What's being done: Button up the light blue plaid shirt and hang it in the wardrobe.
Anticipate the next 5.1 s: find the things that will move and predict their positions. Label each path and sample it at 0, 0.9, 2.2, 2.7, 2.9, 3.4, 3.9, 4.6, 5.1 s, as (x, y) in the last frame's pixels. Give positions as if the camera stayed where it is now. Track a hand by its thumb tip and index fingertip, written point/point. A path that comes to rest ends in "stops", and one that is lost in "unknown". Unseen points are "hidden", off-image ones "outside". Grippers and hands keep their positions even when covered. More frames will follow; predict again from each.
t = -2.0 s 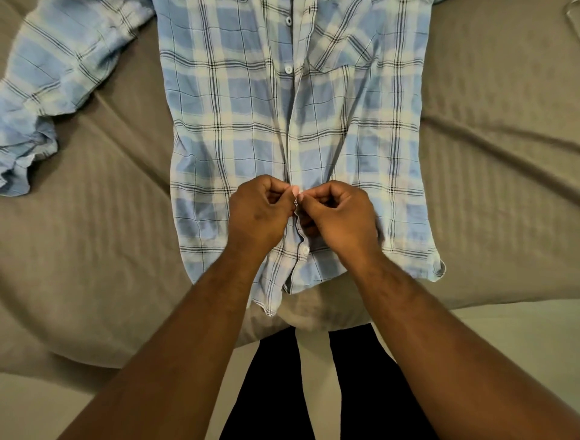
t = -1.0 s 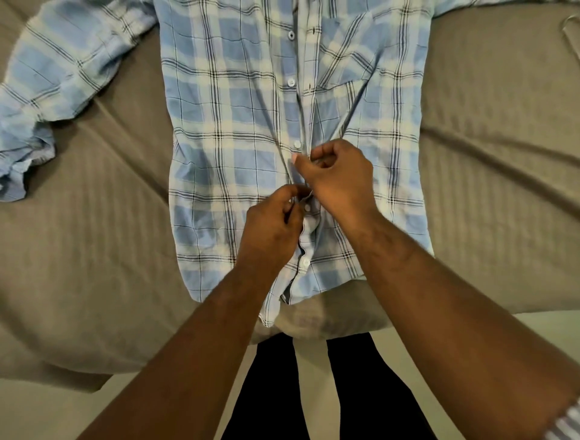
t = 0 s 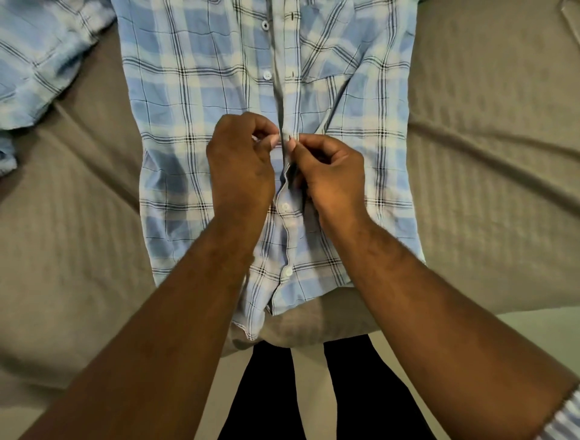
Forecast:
light blue plaid shirt: (276, 116) (272, 119) (269, 119) (271, 121) (271, 121) (272, 120) (286, 190) stops
left hand: (271, 136)/(271, 131) (273, 132)/(273, 135) (273, 148)/(266, 142) (271, 150)/(264, 138) (247, 146)/(243, 137) (131, 199)/(132, 213) (138, 293)/(120, 290) (267, 178)/(270, 171) (267, 167)/(267, 167)
right hand: (292, 142)/(295, 142) (276, 146)/(281, 149) (280, 151)/(286, 153) (288, 142)/(279, 148) (310, 139)/(300, 139) (399, 156)/(397, 168) (445, 223)/(464, 209) (290, 172)/(284, 173) (290, 173)/(284, 173)

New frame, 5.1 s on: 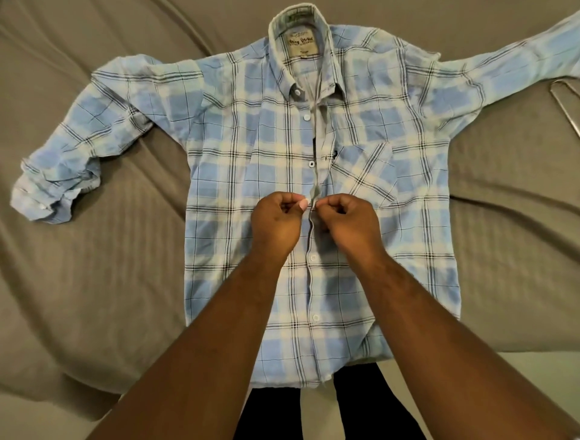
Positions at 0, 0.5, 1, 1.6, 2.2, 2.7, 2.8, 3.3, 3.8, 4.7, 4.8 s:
left hand: (303, 199)/(302, 200) (295, 194)/(302, 200) (293, 193)/(302, 197) (299, 197)/(304, 198) (299, 197)/(302, 198) (308, 196)/(304, 200) (303, 197)/(301, 200) (296, 199)/(296, 197) (297, 200)/(297, 200) (294, 208)/(297, 209) (295, 220)/(299, 216)
right hand: (322, 206)/(317, 205) (316, 196)/(318, 206) (317, 208)/(322, 202) (322, 199)/(322, 195) (311, 209)/(311, 195) (305, 204)/(311, 197) (303, 206)/(311, 198) (308, 207)/(311, 197) (302, 201)/(308, 197) (305, 213)/(306, 209) (301, 225)/(308, 223)

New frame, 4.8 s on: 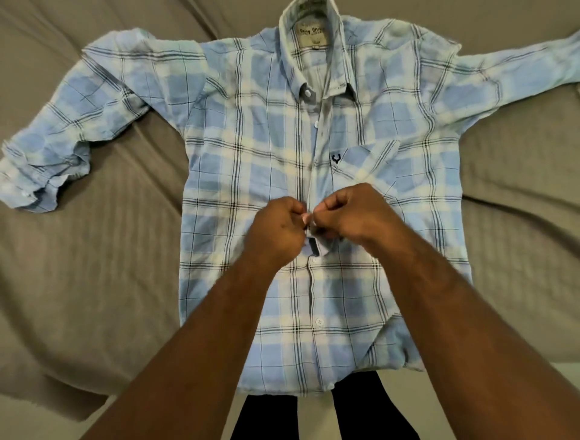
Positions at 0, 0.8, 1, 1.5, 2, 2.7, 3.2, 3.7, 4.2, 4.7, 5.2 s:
light blue plaid shirt: (315, 229) (322, 227) (324, 228) (322, 226) (318, 226) (317, 227) (316, 228) (318, 229) (327, 223) stops
left hand: (301, 217)/(305, 213) (314, 186)/(318, 178) (316, 182)/(320, 175) (311, 168)/(317, 172) (309, 170)/(314, 173) (310, 170)/(310, 171) (303, 171)/(308, 175) (308, 172)/(307, 175) (419, 177)/(425, 168) outside outside
right hand: (307, 222)/(315, 220) (338, 173)/(342, 173) (337, 175)/(338, 173) (328, 177)/(331, 171) (329, 178)/(323, 177) (317, 179)/(322, 178) (309, 173)/(317, 182) (322, 180)/(320, 188) (504, 185)/(498, 179) outside outside

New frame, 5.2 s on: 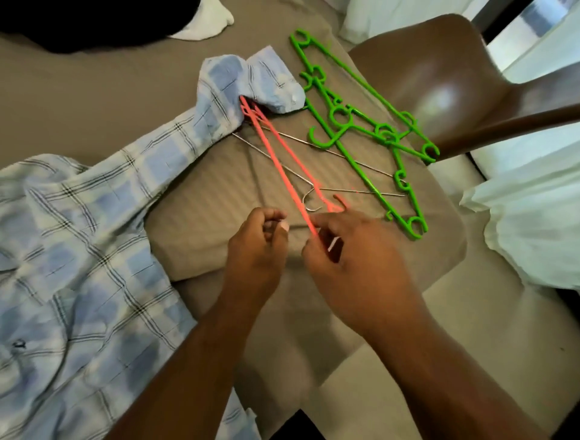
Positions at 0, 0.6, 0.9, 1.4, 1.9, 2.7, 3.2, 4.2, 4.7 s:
light blue plaid shirt: (63, 336) (63, 336) (63, 336) (63, 336) (46, 410) outside outside outside outside
red plastic hanger: (304, 186) outside outside outside outside outside outside outside outside
left hand: (282, 224)/(284, 218) outside/(21, 232) outside outside outside outside outside outside outside
right hand: (307, 234)/(305, 244) (46, 386)/(53, 358) outside/(44, 237) outside outside outside outside outside outside

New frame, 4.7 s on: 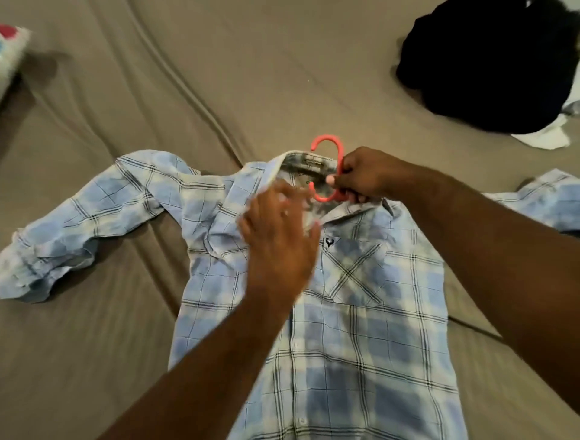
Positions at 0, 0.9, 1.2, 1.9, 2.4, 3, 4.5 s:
light blue plaid shirt: (308, 304) (312, 314) (312, 318) (322, 320) (320, 318) (317, 320) (315, 318)
red plastic hanger: (322, 200) (321, 168) stops
left hand: (318, 222)/(305, 196) (382, 363)/(374, 347) (336, 280)/(337, 281) (320, 221)/(319, 221) (317, 222)/(321, 223) (313, 225)/(314, 226) (310, 234)/(309, 233)
right hand: (328, 179)/(340, 193) (324, 136)/(332, 144) (351, 139)/(350, 146) (342, 238)/(343, 234) (331, 226)/(331, 224) (323, 237)/(325, 232) (347, 166)/(342, 180)

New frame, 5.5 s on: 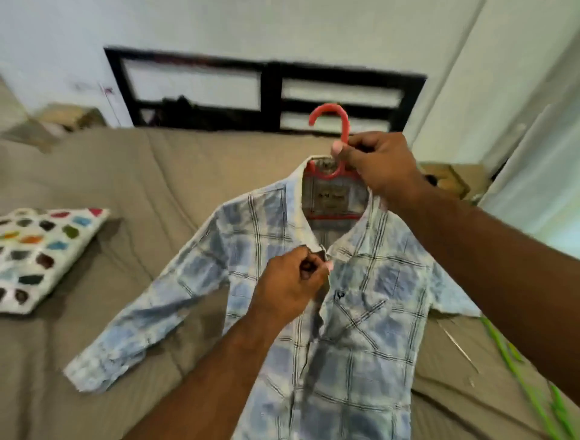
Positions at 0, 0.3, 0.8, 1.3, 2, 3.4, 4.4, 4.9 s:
light blue plaid shirt: (326, 331) (445, 250) hidden hidden hidden hidden hidden hidden
red plastic hanger: (333, 181) outside hidden hidden hidden hidden hidden hidden
left hand: (329, 260)/(317, 271) outside unknown
right hand: (333, 145)/(333, 151) outside unknown

